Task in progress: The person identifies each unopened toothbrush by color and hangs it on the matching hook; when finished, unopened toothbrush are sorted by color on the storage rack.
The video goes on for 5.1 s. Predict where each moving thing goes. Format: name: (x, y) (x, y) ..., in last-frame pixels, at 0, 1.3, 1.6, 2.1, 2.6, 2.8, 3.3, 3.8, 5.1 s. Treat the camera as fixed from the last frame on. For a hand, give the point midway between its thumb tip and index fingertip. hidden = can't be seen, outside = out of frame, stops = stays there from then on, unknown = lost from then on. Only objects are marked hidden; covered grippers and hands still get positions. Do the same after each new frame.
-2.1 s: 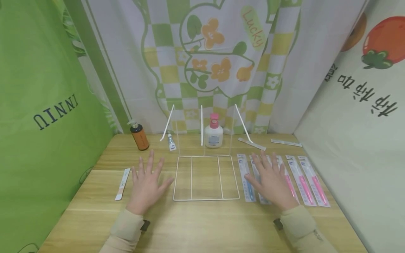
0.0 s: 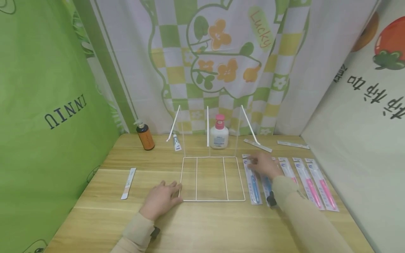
packaged blue toothbrush: (252, 180) (241, 169) (228, 171) (211, 171) (209, 167) (208, 160) (207, 145) (207, 134) (208, 128)
right hand: (250, 161) (243, 155) (230, 157) (213, 159) (210, 156) (211, 150) (213, 134) (212, 123) (213, 121)

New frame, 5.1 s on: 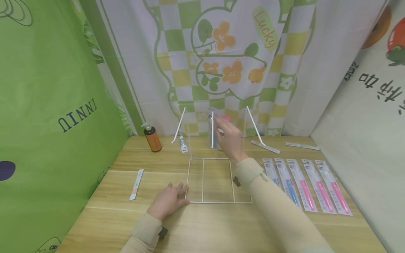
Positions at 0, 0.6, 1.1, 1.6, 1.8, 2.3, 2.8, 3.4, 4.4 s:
packaged blue toothbrush: (271, 176) (271, 176) (271, 176) (271, 176) (278, 186) (278, 186) (279, 184) (269, 183) (234, 187)
right hand: (218, 122) (244, 139) (265, 148) (273, 163) (272, 165) (271, 165) (271, 159) (258, 155) (228, 163)

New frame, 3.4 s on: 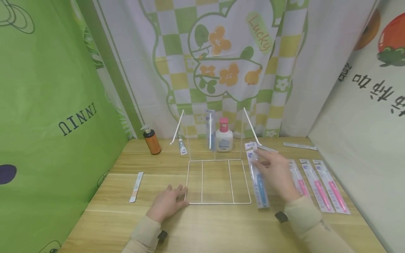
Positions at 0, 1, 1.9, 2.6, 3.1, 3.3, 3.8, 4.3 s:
packaged blue toothbrush: (257, 176) (222, 176) (212, 167) (211, 148) (210, 140) stops
right hand: (255, 156) (225, 162) (214, 156) (215, 137) (214, 129) stops

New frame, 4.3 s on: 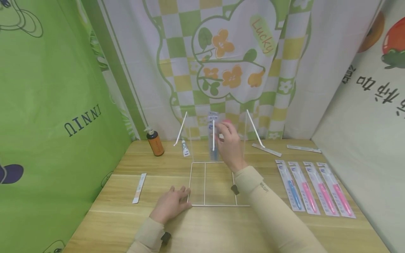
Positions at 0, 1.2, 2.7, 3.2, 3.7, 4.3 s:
packaged blue toothbrush: (290, 186) (290, 186) (291, 185) (290, 185) (289, 183) (272, 177)
right hand: (218, 129) (251, 144) (284, 166) (285, 167) (281, 161) (266, 155)

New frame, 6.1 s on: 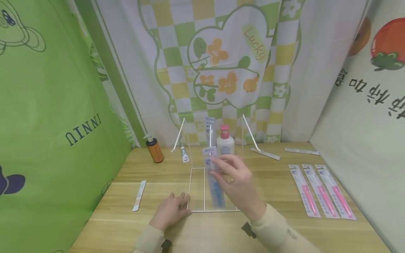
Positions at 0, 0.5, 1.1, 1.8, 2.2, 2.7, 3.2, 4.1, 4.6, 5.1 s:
packaged blue toothbrush: (214, 178) (213, 170) (212, 153) (211, 149) stops
right hand: (214, 166) (214, 160) (217, 144) (216, 140) (215, 141) (220, 145) (260, 153) (298, 172) (298, 172) (300, 163)

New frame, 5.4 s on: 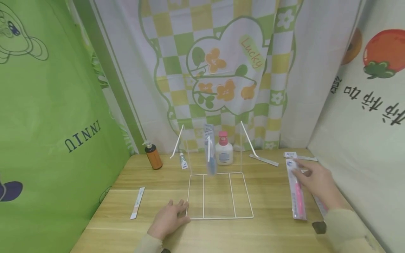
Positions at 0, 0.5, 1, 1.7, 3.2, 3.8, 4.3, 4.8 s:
packaged pink toothbrush: (296, 186) (283, 183) (273, 189) (266, 190) (247, 152) (246, 145) stops
right hand: (295, 165) (285, 164) (272, 171) (265, 171) (248, 140) (247, 135) stops

